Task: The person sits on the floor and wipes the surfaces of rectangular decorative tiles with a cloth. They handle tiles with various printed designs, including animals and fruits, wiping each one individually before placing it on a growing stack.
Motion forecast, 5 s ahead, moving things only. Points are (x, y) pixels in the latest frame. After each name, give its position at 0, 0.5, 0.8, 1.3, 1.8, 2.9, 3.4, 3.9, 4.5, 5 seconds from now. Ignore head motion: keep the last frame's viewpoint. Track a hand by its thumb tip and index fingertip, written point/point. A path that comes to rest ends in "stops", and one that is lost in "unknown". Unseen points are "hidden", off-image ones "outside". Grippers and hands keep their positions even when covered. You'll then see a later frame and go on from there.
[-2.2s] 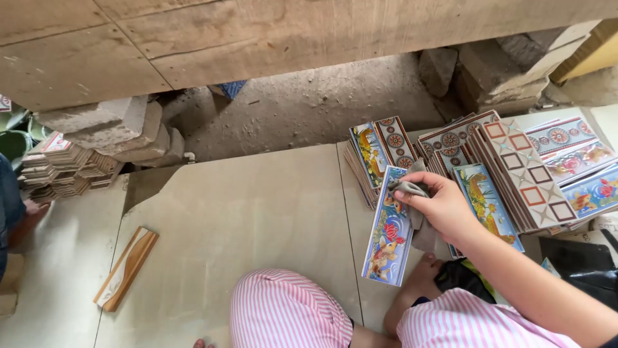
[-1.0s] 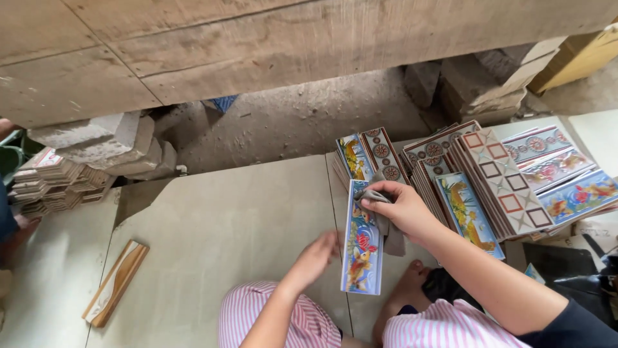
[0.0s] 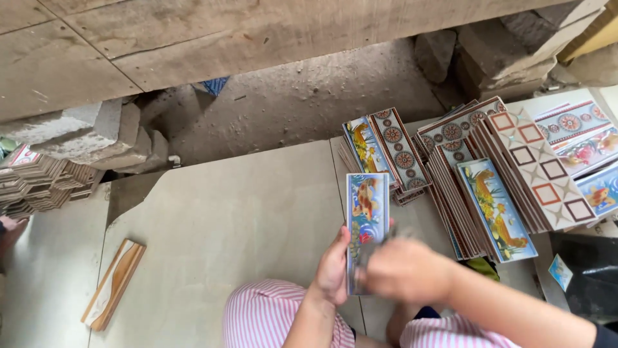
blue fish-print tile: (367, 232) (369, 243) (360, 243) (387, 254) (384, 257) (368, 260) (373, 269) (371, 245) (344, 212) (363, 234)
grey cloth: (372, 253) (375, 255) (378, 267) (386, 209) (384, 222) (372, 271) (377, 232) (388, 200) (374, 252) (376, 273)
left hand: (348, 230)/(381, 228) (349, 232)/(383, 230) (345, 236)/(372, 229) (365, 240)/(397, 240) (362, 243)/(395, 244) (350, 249)/(380, 251) (354, 254)/(385, 265) (352, 229)/(376, 230) (326, 211)/(356, 194) (346, 234)/(363, 223)
right hand: (370, 273)/(366, 267) (375, 273)/(369, 267) (376, 305)/(371, 293) (385, 225)/(389, 207) (376, 242)/(393, 235) (369, 285)/(379, 285) (375, 245)/(385, 245) (378, 211)/(392, 210) (375, 264)/(380, 251) (378, 291)/(372, 284)

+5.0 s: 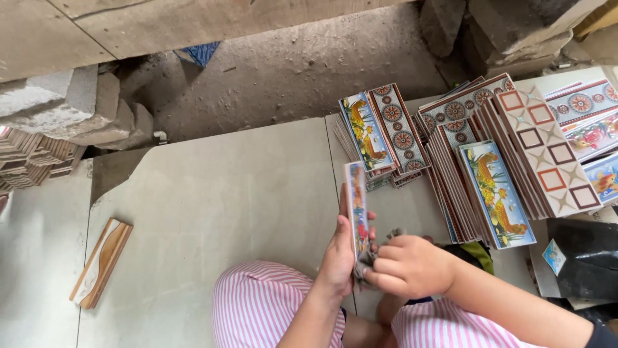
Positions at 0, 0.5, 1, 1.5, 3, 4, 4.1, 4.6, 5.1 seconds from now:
blue fish-print tile: (358, 218) (348, 235) (369, 243) (363, 231) (342, 219) (367, 229) (369, 231) (374, 236) (348, 248)
grey cloth: (372, 261) (377, 269) (391, 204) (382, 249) (370, 270) (369, 260) (362, 284) (361, 285) (385, 207)
left hand: (340, 219)/(359, 207) (344, 224)/(341, 222) (370, 232)/(362, 218) (353, 224)/(354, 208) (318, 214)/(323, 206) (343, 215)/(385, 201) (344, 216)/(379, 198) (351, 220)/(395, 213) (348, 237)/(351, 228)
right hand: (373, 280)/(367, 272) (373, 294)/(375, 289) (381, 208)/(399, 203) (380, 262)/(389, 262) (374, 279)/(375, 275) (363, 295)/(376, 254) (365, 299)/(374, 277) (367, 280)/(369, 277) (377, 209)/(394, 205)

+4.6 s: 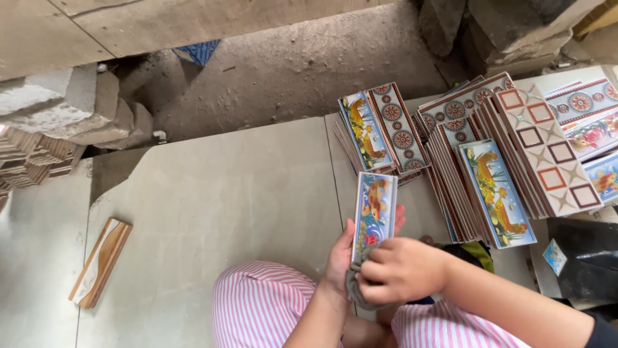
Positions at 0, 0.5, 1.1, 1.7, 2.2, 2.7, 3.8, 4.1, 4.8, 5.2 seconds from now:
blue fish-print tile: (372, 232) (345, 244) (258, 202) (250, 187) (253, 167) (257, 162) stops
grey cloth: (359, 280) (383, 203) (349, 261) (367, 258) (375, 254) (382, 235) (405, 200) (409, 192) (375, 227) (367, 244)
leopard-print tile with yellow flowers: (365, 130) (365, 130) (365, 130) (365, 130) (365, 130) (365, 130) (360, 156) (373, 184) (395, 221) (383, 219)
left hand: (349, 216)/(393, 208) (347, 233)/(350, 224) (260, 199)/(250, 189) (265, 192)/(238, 180) (267, 167)/(240, 163) (321, 146)/(302, 135) (363, 179)/(359, 184) (370, 211)/(371, 203) (383, 265)/(385, 236) (374, 266)/(376, 224)
right hand: (365, 275)/(367, 273) (375, 204)/(393, 201) (338, 238)/(334, 239) (361, 233)/(356, 243) (370, 228)/(364, 237) (381, 210)/(375, 220) (418, 176)/(412, 189) (429, 164)/(418, 176) (381, 235)/(376, 222) (377, 242)/(377, 240)

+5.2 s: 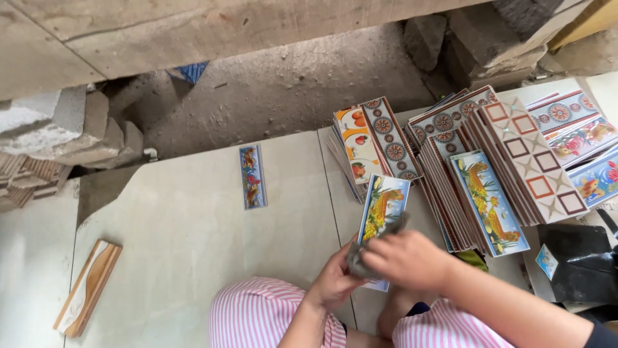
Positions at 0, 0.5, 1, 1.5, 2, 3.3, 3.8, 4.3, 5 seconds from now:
grey cloth: (365, 255) (371, 229) (379, 223) (417, 213) (415, 202) (377, 263) (370, 258) (386, 217) (395, 227)
leopard-print tile with yellow flowers: (380, 230) (371, 224) (367, 217) (395, 213) (395, 210) (355, 230) (357, 226) (370, 249) (377, 262)
left hand: (373, 277)/(373, 235) (366, 275)/(365, 229) (370, 265)/(361, 222) (337, 312)/(342, 284) (363, 344)/(367, 342) (338, 229)/(363, 210) (339, 221)/(371, 209) (353, 237)/(364, 212) (363, 252)/(374, 224)
right hand: (374, 252)/(374, 251) (381, 235)/(374, 228) (371, 240)/(370, 218) (393, 218)/(396, 198) (387, 209)/(393, 194) (363, 291)/(374, 289) (363, 281)/(369, 280) (372, 205)/(378, 200) (381, 225)/(386, 219)

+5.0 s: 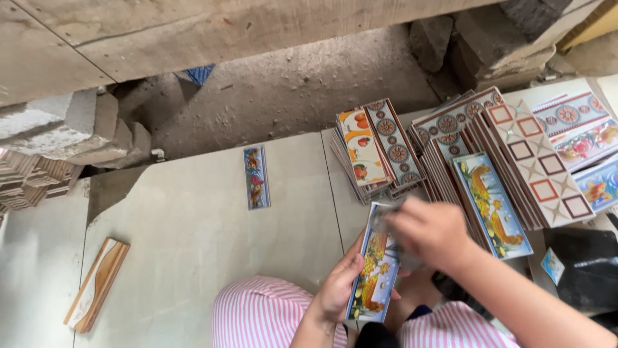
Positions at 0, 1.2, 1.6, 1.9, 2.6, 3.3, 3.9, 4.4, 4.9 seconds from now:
grey cloth: (394, 230) (419, 235) (395, 246) (414, 235) (415, 216) (380, 232) (382, 218) (367, 251) (362, 284)
leopard-print tile with yellow flowers: (376, 264) (383, 259) (372, 258) (385, 258) (370, 250) (359, 273) (372, 273) (369, 259) (357, 232)
left hand: (362, 255)/(375, 227) (369, 284)/(379, 257) (367, 281)/(373, 255) (367, 290)/(372, 269) (353, 287)/(358, 258) (342, 252)/(367, 240) (347, 253)/(391, 263) (350, 242)/(385, 241) (338, 228)/(374, 220)
right hand: (381, 228)/(386, 222) (414, 244)/(411, 225) (413, 261)/(387, 245) (429, 219)/(414, 209) (411, 218)/(406, 203) (378, 244)/(366, 229) (375, 229)/(378, 213) (368, 265)/(362, 255) (362, 296)/(351, 289)

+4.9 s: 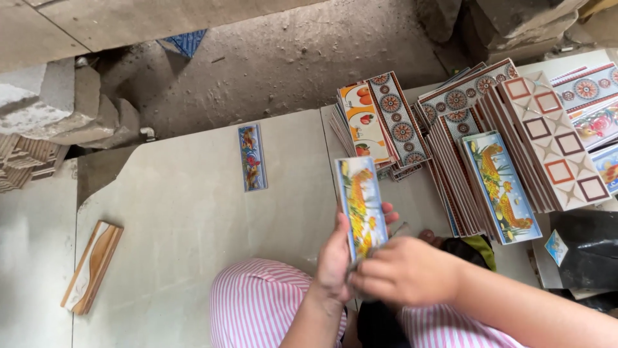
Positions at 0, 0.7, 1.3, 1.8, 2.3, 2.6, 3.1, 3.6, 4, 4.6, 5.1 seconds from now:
grey cloth: (367, 273) (374, 287) (375, 254) (401, 222) (361, 212) (373, 181) (384, 151) (339, 169) (322, 208) (416, 171) (331, 250)
leopard-print tile with yellow flowers: (362, 217) (352, 218) (361, 216) (358, 218) (362, 226) (378, 244) (400, 258) (364, 254) (329, 193) (358, 241) (337, 220)
left hand: (342, 213)/(380, 204) (324, 211)/(362, 189) (337, 216)/(358, 186) (336, 209)/(367, 195) (347, 220)/(365, 210) (355, 219)/(377, 209) (376, 232)/(385, 204) (340, 226)/(351, 197) (326, 213)/(341, 190) (333, 234)/(358, 209) (312, 222)/(333, 200)
right hand: (368, 285)/(356, 277) (374, 294)/(372, 285) (374, 248)/(381, 242) (397, 210)/(400, 190) (358, 258)/(348, 219) (364, 228)/(375, 167) (377, 196)/(396, 136) (341, 236)/(345, 173) (333, 277)/(325, 219) (410, 174)/(419, 142) (366, 281)/(341, 275)

